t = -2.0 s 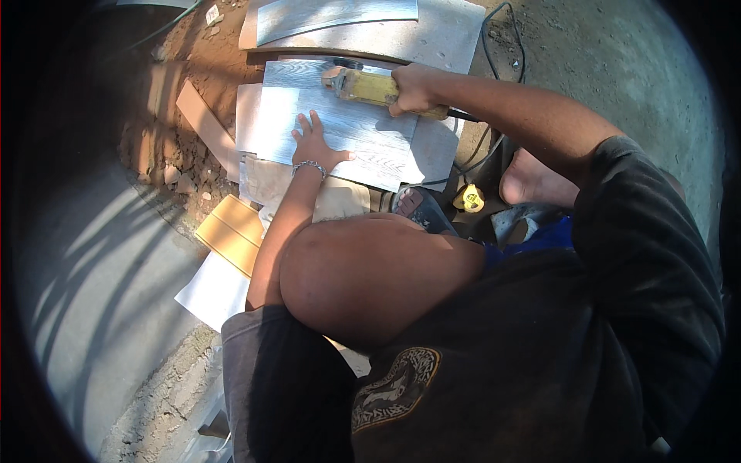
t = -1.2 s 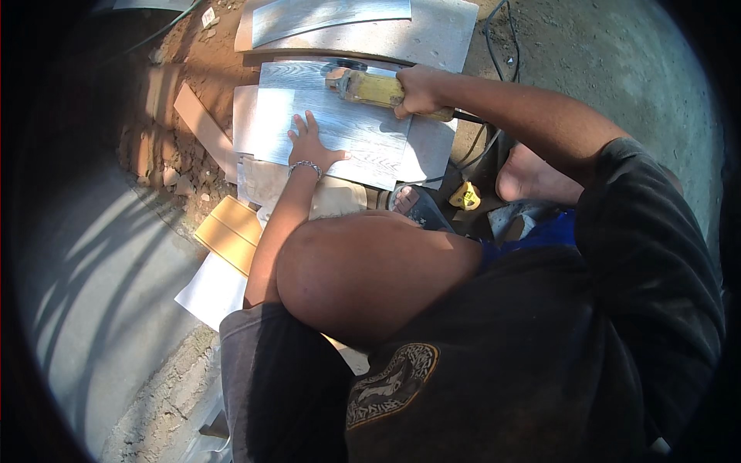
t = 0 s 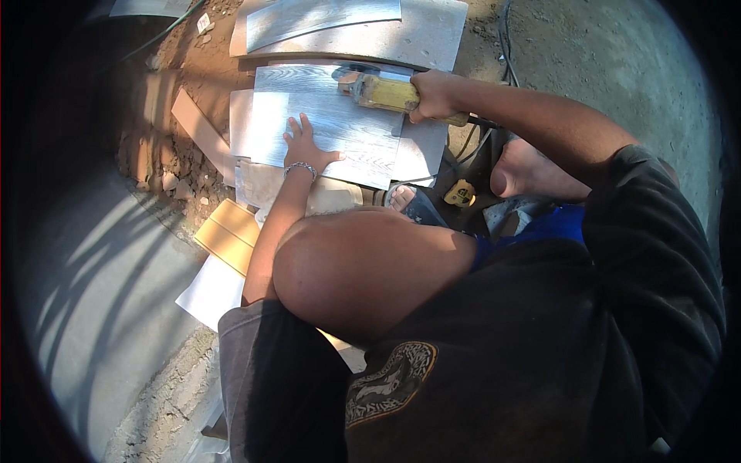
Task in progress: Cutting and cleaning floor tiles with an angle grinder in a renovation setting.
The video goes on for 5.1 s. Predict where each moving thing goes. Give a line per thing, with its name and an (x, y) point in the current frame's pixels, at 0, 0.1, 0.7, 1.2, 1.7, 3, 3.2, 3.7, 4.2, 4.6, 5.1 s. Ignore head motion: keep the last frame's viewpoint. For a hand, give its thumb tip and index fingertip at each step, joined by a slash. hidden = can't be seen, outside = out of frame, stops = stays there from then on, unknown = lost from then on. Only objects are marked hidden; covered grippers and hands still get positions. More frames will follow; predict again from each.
yellow angle grinder: (393, 95) (395, 95) (404, 98) (417, 100) (428, 103) outside outside outside outside outside outside
large grey wood-grain tile: hidden hidden hidden hidden hidden (320, 120) (303, 130) (250, 136) (256, 138) (259, 137) (313, 116)
right hand: (416, 120)/(421, 96) (417, 120)/(421, 96) (425, 123)/(427, 100) (435, 125)/(438, 101) (448, 128)/(447, 102) (494, 15)/(490, 3) outside outside outside outside outside

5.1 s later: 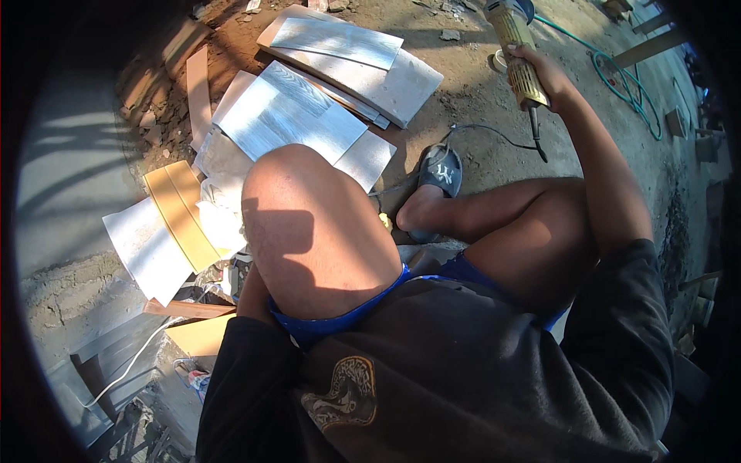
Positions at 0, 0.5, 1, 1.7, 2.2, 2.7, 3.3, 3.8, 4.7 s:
yellow angle grinder: (518, 52) (419, 21) (400, 34) (352, 36) (345, 39) stops
large grey wood-grain tile: (289, 118) (276, 102) (276, 102) (276, 102) (276, 102) (273, 121) (276, 114) (261, 114) outside
left hand: (295, 202)/(293, 207) (415, 71)/(378, 58) (408, 82)/(373, 76) (398, 201)/(388, 191) (214, 101)/(282, 132) (222, 327)/(258, 295) (366, 270)/(389, 228) (398, 251)/(413, 224) (349, 230)/(351, 198)
right hand: (509, 48)/(505, 64) outside/(396, 14) (388, 11)/(380, 31) (363, 45)/(371, 36) (358, 55)/(367, 31) (361, 123)/(384, 116) (346, 123)/(363, 110) (292, 87)/(300, 87) outside/(584, 3)

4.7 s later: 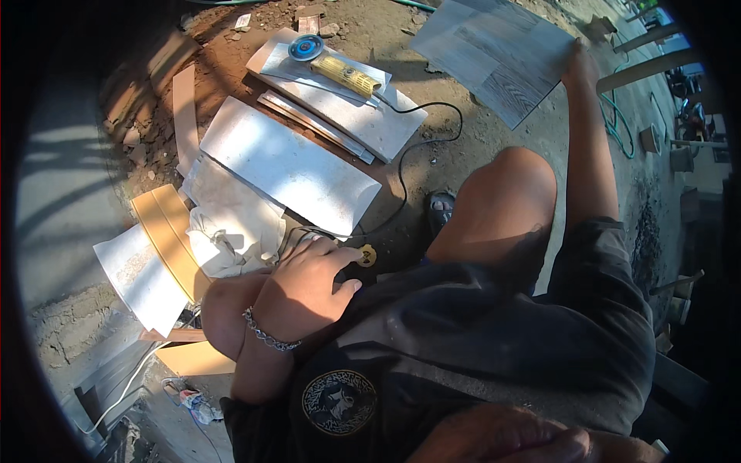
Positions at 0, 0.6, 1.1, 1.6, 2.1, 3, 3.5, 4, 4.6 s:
yellow angle grinder: (336, 69) (336, 69) (336, 69) (328, 64) (434, 65) (492, 100) (491, 104) stops
large grey wood-grain tile: (496, 52) (491, 100) (473, 111) stops
cream cloth: (234, 222) (234, 222) (234, 222) (234, 222) (234, 222) (161, 161) (488, 70) hidden hidden
left hand: (356, 283)/(356, 254) (343, 271)/(340, 246) (356, 267)/(352, 239) (418, 272)/(420, 262) (205, 237)/(181, 220) (110, 178)/(112, 173) (430, 105)/(409, 56) (242, 236)/(237, 249) (237, 239)/(234, 242)
right hand: (579, 38)/(572, 47) (546, 130)/(539, 134) (524, 101)/(533, 116) (343, 89)/(353, 69) (434, 86)/(449, 83) (483, 117)/(502, 118) (518, 69)/(504, 61) (577, 181)/(577, 180) (493, 128)/(491, 124)

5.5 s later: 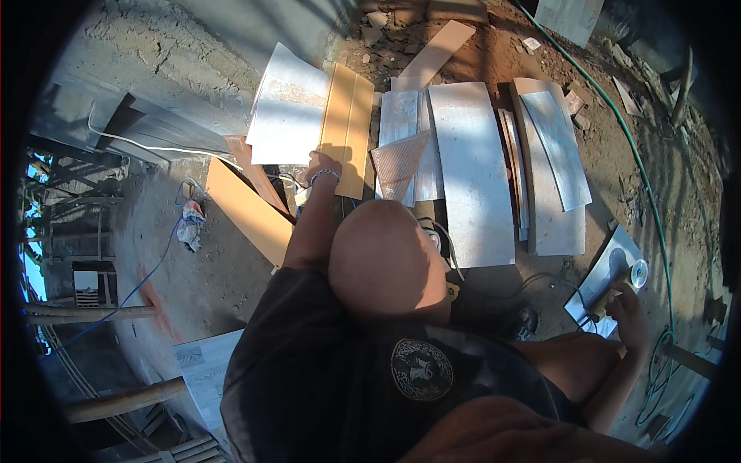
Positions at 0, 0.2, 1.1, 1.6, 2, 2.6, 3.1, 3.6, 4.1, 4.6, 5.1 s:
tan grooved tile: (345, 130) (346, 155) (309, 286) stops
triangular tile piece: (399, 162) (399, 162) (399, 162) (404, 160) (369, 145) (354, 104) stops
stack of grey tile offcuts: (409, 130) (409, 130) (409, 130) (409, 130) (409, 130) (409, 130) (413, 130) (418, 119) (407, 163) (360, 84) (344, 81)
left hand: (336, 160)/(317, 159) (330, 193)/(321, 190) (372, 198)/(360, 196) (391, 156)/(385, 161) (343, 134)/(340, 133) (408, 97)/(404, 87) (410, 96)/(390, 92) (385, 112)/(386, 91) (379, 166)/(380, 143) (330, 64)/(318, 62) (303, 47)/(294, 38)
right hand: (612, 297)/(613, 286) (605, 306)/(607, 293) (612, 306)/(613, 294) (616, 307)/(615, 306) (614, 301)/(614, 297) (607, 293)/(607, 289) (603, 280)/(603, 279) (609, 278)/(608, 274) (605, 303)/(606, 296) (602, 295)/(602, 289) (601, 293)/(601, 289)

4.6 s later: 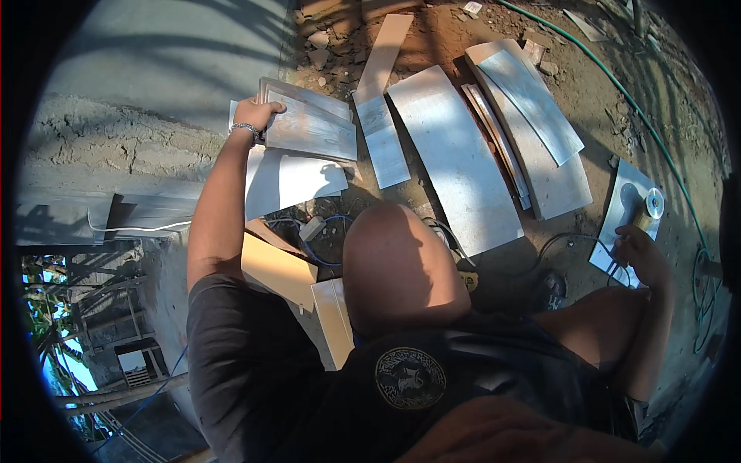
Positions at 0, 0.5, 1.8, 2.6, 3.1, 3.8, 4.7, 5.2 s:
narrow grey tile offcut: (382, 141) (382, 141) (336, 173) hidden hidden (323, 186) stops
grey wood-grain tile plank: (531, 104) (531, 104) (531, 104) (533, 108) (526, 117) (362, 116) (301, 164) (301, 164)
left hand: (282, 106)/(272, 107) (255, 96)/(244, 91) (279, 194)/(303, 164) (495, 89)/(476, 68) (493, 67)/(463, 57) (307, 92)/(302, 97) (369, 96)/(371, 107) (368, 87)/(365, 97)
right hand: (618, 245)/(617, 237) (617, 241)/(617, 236) (618, 246)/(619, 237) (600, 233)/(600, 215) (612, 229)/(613, 216) (618, 256)/(619, 240) (605, 233)/(608, 226) (609, 238)/(610, 236)

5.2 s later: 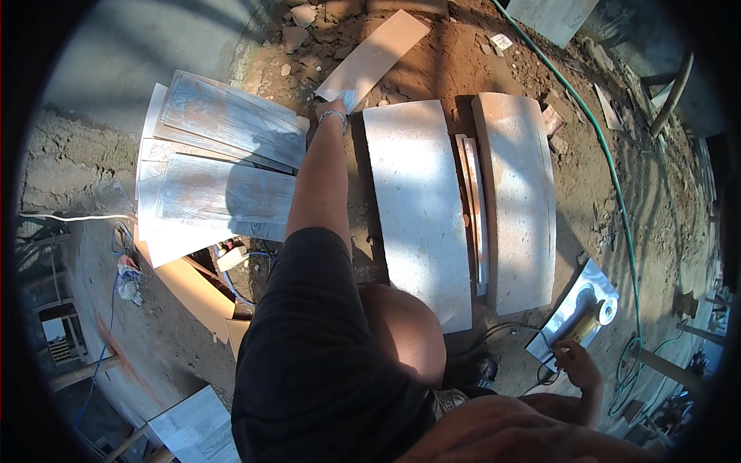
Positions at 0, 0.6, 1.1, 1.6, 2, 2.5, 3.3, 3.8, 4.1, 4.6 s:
grey wood-grain tile plank: (227, 197) (227, 197) (249, 206) (350, 379) stops
pale beige tile strip: (372, 60) (300, 70) (247, 124) stops
bundle of thin tile strips: (472, 213) (472, 213) (472, 213) (472, 213) (469, 216) (453, 199) (463, 215) (484, 105) (305, 57) (310, 181)
left hand: (339, 93)/(331, 103) (236, 45)/(225, 48) (184, 151)/(177, 144) (465, 243)/(471, 234) (462, 243)/(471, 235) (446, 225)/(456, 215) (468, 228)/(468, 231) (497, 122)/(492, 102) (314, 35)/(308, 30) (313, 158)/(304, 150)
right hand: (558, 353)/(559, 346) (556, 366)/(561, 351) (555, 382)/(562, 364) (549, 368)/(556, 348) (546, 345)/(551, 325) (537, 311)/(537, 308) (559, 342)/(562, 324) (561, 330)/(565, 313) (559, 352)/(565, 334) (549, 369)/(556, 354)

